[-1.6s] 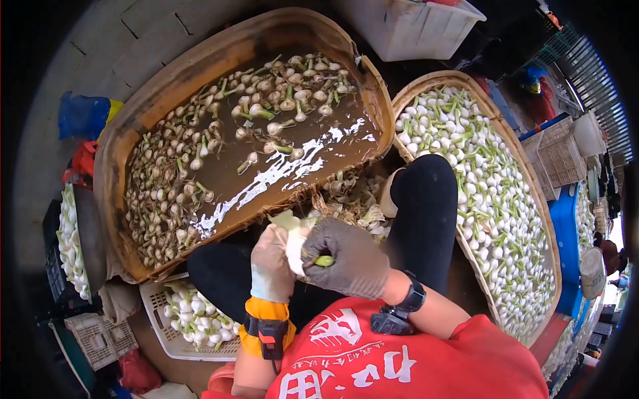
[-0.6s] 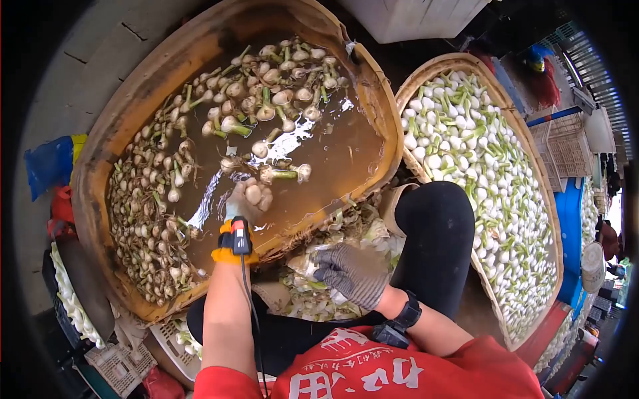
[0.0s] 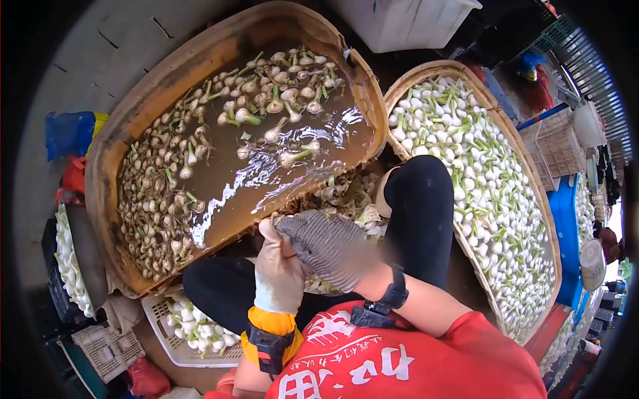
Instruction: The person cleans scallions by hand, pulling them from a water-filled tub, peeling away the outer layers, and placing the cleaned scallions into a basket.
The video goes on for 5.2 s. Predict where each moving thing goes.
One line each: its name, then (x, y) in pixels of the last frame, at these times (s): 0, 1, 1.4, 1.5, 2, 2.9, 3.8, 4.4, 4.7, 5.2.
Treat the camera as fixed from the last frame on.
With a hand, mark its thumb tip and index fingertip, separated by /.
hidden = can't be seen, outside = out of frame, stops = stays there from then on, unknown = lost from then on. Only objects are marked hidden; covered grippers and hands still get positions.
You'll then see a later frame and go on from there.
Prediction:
white scallion bulb with green stem: (284, 237) (306, 296) (462, 140) (483, 127) hidden hidden hidden hidden hidden hidden
white scallion bulb with green stem: (290, 159) (290, 159) (290, 159) (290, 159) (326, 167) (301, 230) (291, 317) (305, 285) (350, 209) hidden
white scallion bulb with green stem: (244, 152) (244, 152) (244, 152) (244, 152) (244, 152) (244, 152) (244, 152) (244, 152) (244, 152) (330, 161)
small peeling knife: hidden hidden (435, 160) (390, 160) (335, 185) hidden (299, 237) hidden hidden hidden
left hand: (264, 228)/(294, 226) (291, 272)/(302, 266) (303, 268)/(304, 255) (311, 254)/(313, 235) (329, 176)/(330, 165) (270, 220)/(296, 228) (283, 284)/(311, 281) (301, 251)/(308, 243) (238, 209)/(248, 204) (328, 149)/(328, 149)
right hand: (292, 246)/(279, 223) (296, 284)/(308, 260) (403, 178)/(426, 169) (371, 188)/(389, 168) (335, 195)/(339, 186) (317, 242)/(308, 220) (313, 245)/(306, 233) (305, 275)/(299, 256) (361, 244)/(364, 239) (332, 196)/(335, 184)

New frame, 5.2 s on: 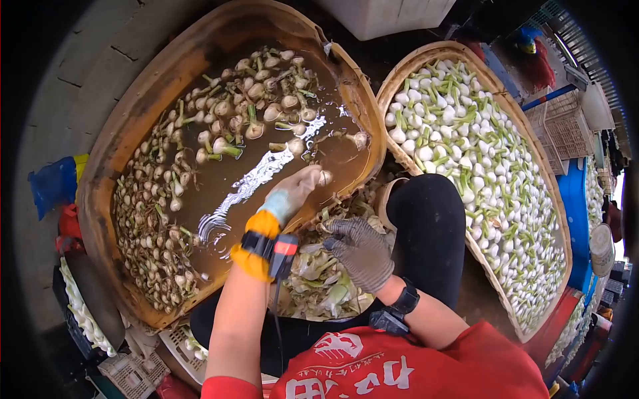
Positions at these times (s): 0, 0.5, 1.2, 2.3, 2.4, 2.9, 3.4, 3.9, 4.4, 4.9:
white scallion bulb with green stem: (323, 178) (299, 216) (298, 312) (305, 312) (345, 282) hidden hidden hidden hidden hidden
white scallion bulb with green stem: (296, 147) (296, 147) (296, 147) (296, 147) (296, 147) (296, 147) (303, 173) (298, 287) (304, 359) (306, 359)
small peeling knife: hidden (337, 213) hidden hidden hidden (339, 204) (340, 197) (327, 231) (311, 272) (292, 318)
left hand: (317, 176)/(319, 171) (291, 201)/(309, 181) (271, 322)/(301, 292) (277, 299)/(288, 286) (261, 286)/(274, 277) (294, 171)/(301, 162) (286, 159)/(307, 156) (273, 278)/(297, 282) (291, 354)/(313, 314) (290, 339)/(311, 329)
right hand: (326, 245)/(329, 228) (333, 237)/(337, 215) (302, 340)/(292, 318) (306, 315)/(318, 295) (351, 286)/(371, 282) (336, 232)/(340, 203) (339, 222)/(342, 196) (314, 291)/(305, 263) (374, 221)/(379, 197) (299, 339)/(300, 319)

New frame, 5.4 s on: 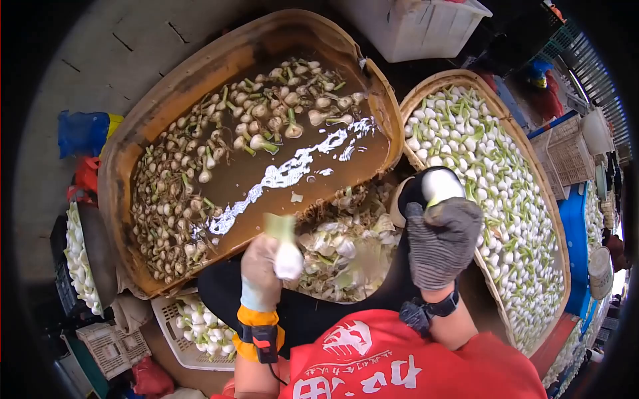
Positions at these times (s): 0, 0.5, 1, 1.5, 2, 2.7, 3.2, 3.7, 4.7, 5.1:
white scallion bulb with thick green stem: (260, 143) (260, 143) (286, 153) (305, 225) (330, 295) (327, 302) (331, 303) (346, 222) hidden hidden
large scallion bulb with green stem: (294, 130) (294, 130) (294, 130) (294, 130) (294, 130) (294, 130) (294, 130) (294, 130) (301, 122) (314, 139)
small peeling knife: hidden hidden hidden (310, 203) hidden hidden (327, 257) hidden hidden hidden
left hand: (278, 245)/(286, 239) (260, 178)/(264, 166) (275, 145)/(283, 147) (280, 213)/(304, 216) (315, 292)/(339, 261) (304, 278)/(321, 271) (295, 257)/(311, 259) (304, 257)/(292, 224) (298, 118)/(283, 130) (302, 129)/(322, 132)
right hand: (395, 221)/(413, 218) (336, 220)/(336, 203) (331, 211)/(331, 199) (320, 229)/(315, 203) (354, 221)/(350, 201) (309, 278)/(330, 254) (337, 285)/(332, 252) (369, 217)/(370, 193) (333, 199)/(337, 189) (336, 193)/(340, 179)

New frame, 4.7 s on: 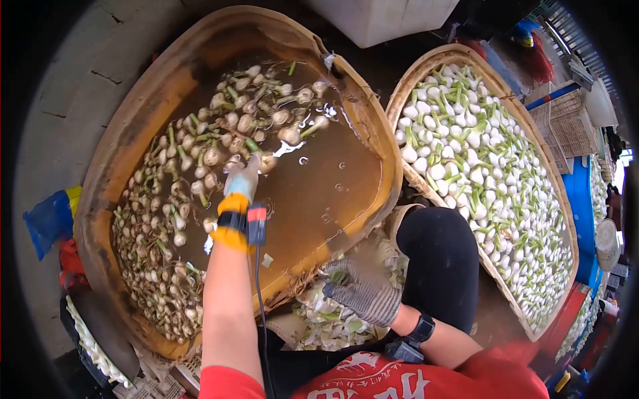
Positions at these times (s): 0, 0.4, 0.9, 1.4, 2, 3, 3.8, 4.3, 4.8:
large scallion bulb with green stem: (265, 161) (281, 201) (310, 341) outside (344, 382) (311, 351) hidden hidden hidden
white scallion bulb with green stem: hidden (216, 228) (216, 228) (216, 228) (216, 228) (216, 228) (225, 233) (269, 303) (309, 359)
small peeling knife: hidden hidden (320, 328) hidden hidden hidden hidden (310, 298) (315, 368)
left hand: (259, 156)/(246, 170) (265, 184)/(292, 183) (272, 343)/(302, 315) outside/(320, 373) (341, 396)/(349, 386) (284, 374)/(293, 329) (237, 246)/(229, 243) (241, 302)/(273, 282) (299, 374)/(315, 347)
right hand: (324, 292)/(326, 271) (327, 290)/(328, 265) (332, 341)/(330, 322) (375, 285)/(365, 265) (311, 374)/(319, 353) (332, 365)/(335, 347) (312, 317)/(318, 304) (315, 327)/(312, 298) (326, 392)/(318, 364)

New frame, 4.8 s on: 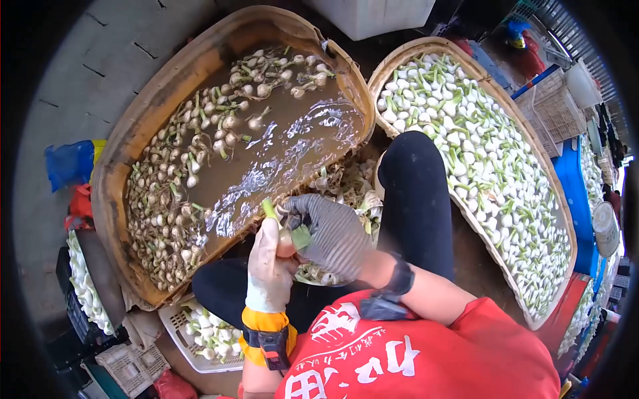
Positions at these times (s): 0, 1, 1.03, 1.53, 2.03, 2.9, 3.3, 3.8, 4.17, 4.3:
white scallion bulb with green stem: (283, 237) (298, 285) (296, 287) (292, 282) (321, 215) hidden hidden hidden hidden hidden
white scallion bulb with green stem: hidden hidden hidden hidden hidden (249, 178) (271, 200) (280, 236) (284, 259) (295, 267)
small peeling knife: (283, 209) (294, 211) (295, 211) (300, 211) hidden hidden (272, 177) hidden hidden hidden
left hand: (268, 224)/(288, 213) (272, 277)/(304, 244) (269, 278)/(303, 245) (276, 264)/(303, 257) (248, 226)/(264, 225) (239, 170)/(251, 167) (248, 191)/(271, 188) (263, 224)/(293, 216) (287, 253)/(306, 248) (292, 258)/(312, 255)
right hand: (290, 244)/(286, 210) (320, 187)/(312, 166) (328, 170)/(322, 151) (307, 225)/(305, 213) (332, 204)/(340, 192) (289, 202)/(292, 191) (282, 201)/(274, 180) (290, 236)/(280, 213) (308, 207)/(308, 195) (304, 230)/(300, 222)

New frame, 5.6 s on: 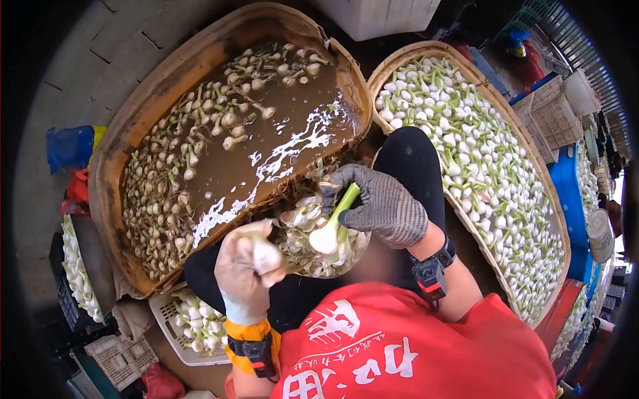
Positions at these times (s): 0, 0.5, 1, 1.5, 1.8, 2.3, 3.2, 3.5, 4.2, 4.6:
white scallion bulb with green stem: (327, 234) (220, 242) hidden hidden hidden hidden hidden hidden hidden hidden
white scallion bulb with green stem: hidden hidden hidden hidden (239, 200) (245, 160) (254, 161) (271, 163) (297, 177) (334, 108)
left hand: (259, 236)/(269, 225) (219, 242)/(204, 226) (209, 389)/(214, 389) (180, 205)/(176, 208) (241, 193)/(234, 189) (241, 166)/(241, 140) (246, 148)/(260, 152) (262, 153)/(281, 153) (284, 162)/(294, 155) (270, 150)/(281, 149)
right hand: (338, 221)/(324, 190) (325, 161)/(320, 150) (281, 177)/(282, 170) (270, 162)/(273, 157) (265, 164)/(268, 160) (239, 170)/(243, 159) (266, 155)/(257, 143) (311, 106)/(308, 91) (289, 155)/(297, 152) (341, 105)/(347, 95)

